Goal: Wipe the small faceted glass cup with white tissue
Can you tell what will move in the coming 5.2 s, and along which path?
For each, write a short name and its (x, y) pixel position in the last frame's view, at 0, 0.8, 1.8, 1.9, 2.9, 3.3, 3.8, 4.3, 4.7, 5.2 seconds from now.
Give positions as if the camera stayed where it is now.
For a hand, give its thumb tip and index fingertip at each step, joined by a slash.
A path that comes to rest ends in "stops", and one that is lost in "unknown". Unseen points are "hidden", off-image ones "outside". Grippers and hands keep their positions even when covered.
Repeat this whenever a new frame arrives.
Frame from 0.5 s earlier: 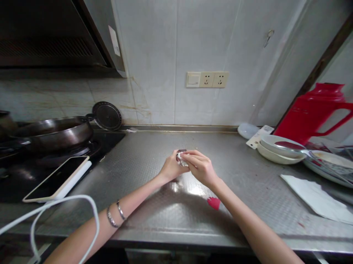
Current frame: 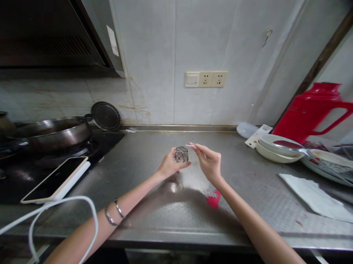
small folded white tissue: (190, 146) (188, 148) (189, 149) (189, 148) (177, 156) (179, 154) (190, 146) (181, 151) (180, 153) (189, 147)
left hand: (191, 163)/(182, 152) (194, 170)/(185, 150) (191, 173)/(183, 147) (191, 172)/(183, 147) (187, 165)/(179, 146) (189, 170)/(183, 152) (192, 169)/(184, 151) (191, 162)/(183, 153) (193, 168)/(189, 160) (190, 164)/(184, 153)
right hand: (193, 149)/(189, 147) (190, 148)/(186, 147) (188, 148)/(184, 152) (189, 148)/(186, 151) (187, 159)/(178, 155) (186, 160)/(176, 158) (193, 149)/(187, 147) (189, 156)/(181, 153) (185, 157)/(178, 154) (194, 149)/(189, 148)

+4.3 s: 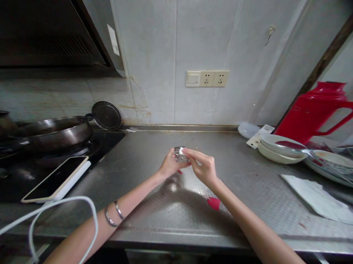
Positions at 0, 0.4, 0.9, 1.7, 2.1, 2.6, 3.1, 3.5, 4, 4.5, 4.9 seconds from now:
small folded white tissue: (182, 151) (180, 153) (189, 148) (190, 148) (189, 147) (185, 148) (181, 152) (188, 146) (181, 153) (179, 156) (190, 146)
left hand: (192, 162)/(183, 153) (194, 169)/(190, 161) (191, 165)/(184, 154) (191, 177)/(183, 141) (192, 172)/(184, 147) (191, 167)/(181, 147) (191, 172)/(186, 149) (194, 170)/(186, 151) (194, 167)/(187, 152) (191, 167)/(184, 154) (191, 163)/(182, 151)
right hand: (190, 156)/(181, 153) (186, 157)/(179, 154) (195, 150)/(190, 148) (187, 150)/(185, 147) (190, 148)/(187, 149) (191, 153)/(183, 148) (190, 159)/(179, 153) (195, 150)/(187, 146) (191, 159)/(180, 156) (188, 165)/(176, 161) (197, 150)/(189, 146)

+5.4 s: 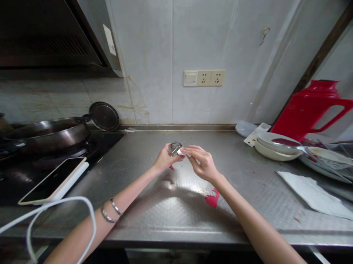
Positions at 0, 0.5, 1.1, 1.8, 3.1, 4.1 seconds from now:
small faceted glass cup: (175, 150) (180, 152) (182, 156) (183, 158) (181, 154) (179, 153)
small folded white tissue: (181, 152) (186, 144) (189, 148) (185, 146) (182, 148) (184, 149)
left hand: (186, 156)/(177, 147) (189, 163)/(180, 146) (187, 171)/(180, 141) (191, 173)/(183, 147) (191, 162)/(182, 150) (188, 162)/(180, 149)
right hand: (190, 156)/(180, 154) (186, 150)/(181, 143) (182, 150)/(181, 151) (189, 148)/(182, 147) (188, 155)/(179, 150) (189, 153)/(180, 150)

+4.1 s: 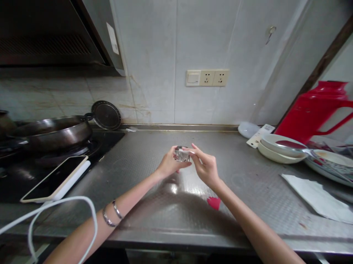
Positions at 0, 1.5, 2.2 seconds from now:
left hand: (191, 164)/(182, 150) (189, 169)/(180, 150) (183, 158)/(188, 158)

